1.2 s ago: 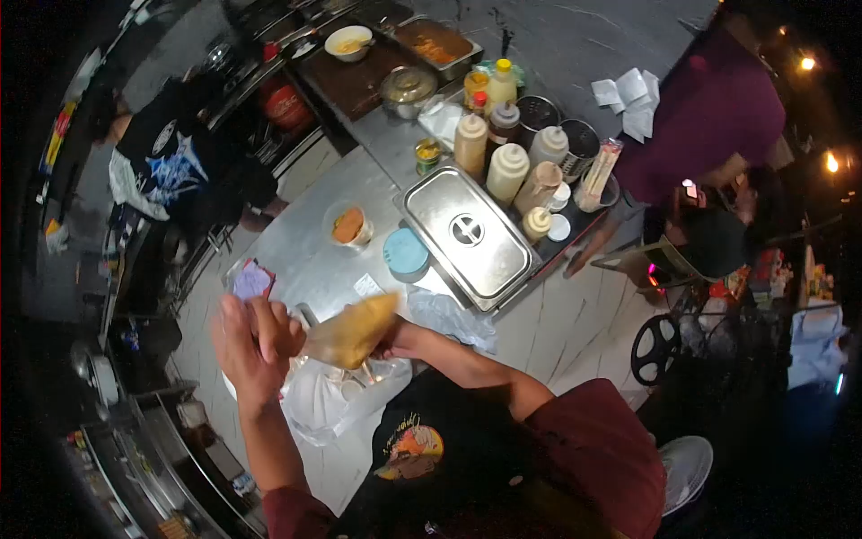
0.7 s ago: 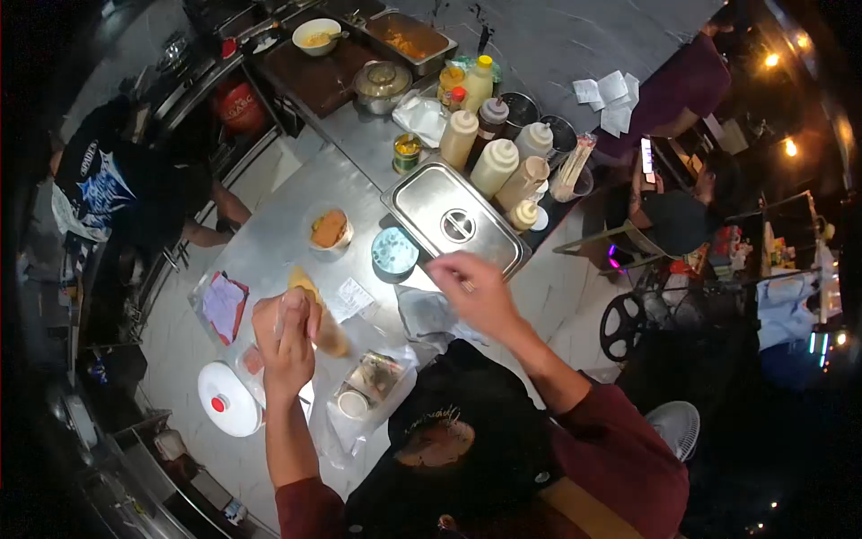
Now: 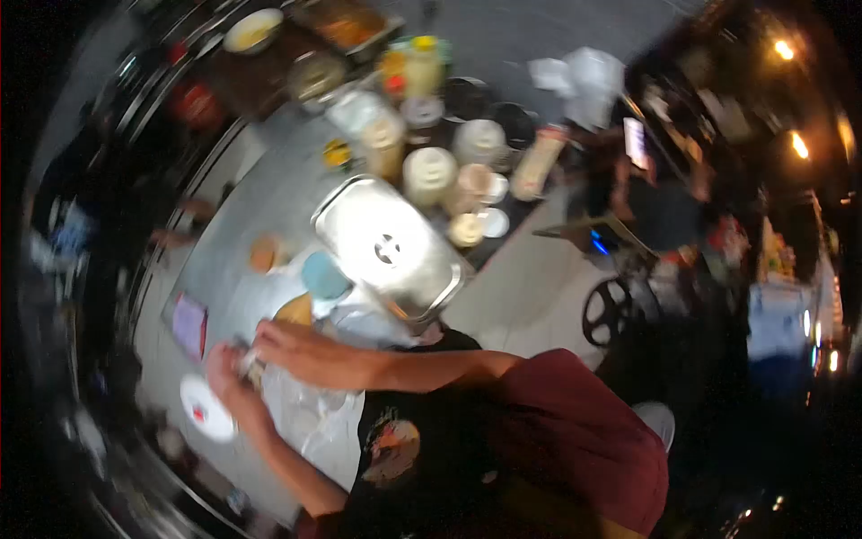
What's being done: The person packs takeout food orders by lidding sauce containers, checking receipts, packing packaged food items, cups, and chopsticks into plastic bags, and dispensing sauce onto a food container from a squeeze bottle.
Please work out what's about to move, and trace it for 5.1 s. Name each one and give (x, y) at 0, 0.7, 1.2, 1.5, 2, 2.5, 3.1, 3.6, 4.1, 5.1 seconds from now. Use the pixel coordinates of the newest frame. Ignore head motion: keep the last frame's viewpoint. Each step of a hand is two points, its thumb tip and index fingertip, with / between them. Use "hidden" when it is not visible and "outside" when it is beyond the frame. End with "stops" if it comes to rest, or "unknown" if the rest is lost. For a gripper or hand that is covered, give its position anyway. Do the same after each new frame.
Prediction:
clear bag of yellow sauce: (290, 318) (260, 312) stops
dark sauce squeeze bottle: (422, 121) (422, 121) (422, 121) (419, 124) (413, 95) (251, 64) (213, 254) (202, 231) (202, 229) (218, 221)
left hand: (221, 356)/(227, 343) (233, 335)/(231, 324) (244, 322)/(227, 313) (240, 290)/(220, 287) (255, 278)/(254, 274) (234, 309)/(236, 303) (235, 474)/(231, 466) (274, 478)/(276, 472) (321, 459)/(325, 454) (384, 442)/(388, 438)
right hand: (276, 362)/(272, 353) (238, 327)/(238, 322) (357, 221)/(355, 202) (431, 142)/(407, 99) (405, 116)/(403, 89) (169, 59)/(175, 11) (217, 300)/(204, 285) (213, 281)/(197, 282) (212, 277)/(198, 276) (224, 273)/(208, 271)

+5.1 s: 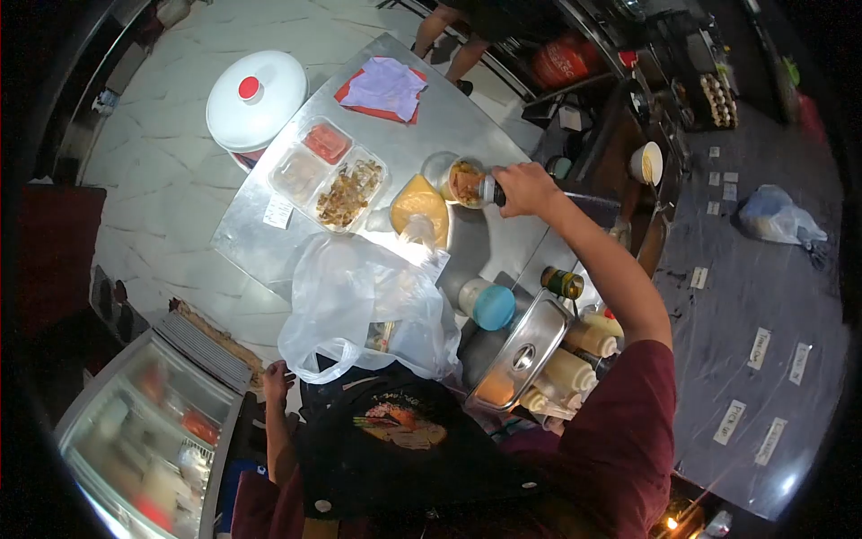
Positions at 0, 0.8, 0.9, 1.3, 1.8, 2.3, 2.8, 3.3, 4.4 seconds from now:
dark sauce squeeze bottle: (552, 199) (568, 197) (569, 203) (571, 204) (559, 205) (553, 195) (561, 224) (688, 342) (613, 361)
left hand: (282, 361)/(285, 361) (284, 360)/(288, 359) (286, 360)/(288, 357) (286, 359)/(287, 356) (288, 359)/(289, 356) (253, 347)/(247, 345) (367, 194)/(367, 177) (479, 216)/(509, 162) (513, 223)/(500, 204)
right hand: (506, 207)/(504, 180) (525, 207)/(522, 178) (530, 216)/(525, 189) (530, 211)/(525, 185) (516, 213)/(511, 187) (507, 201)/(504, 174) (532, 219)/(544, 185) (693, 338)/(709, 330) (605, 375)/(627, 343)

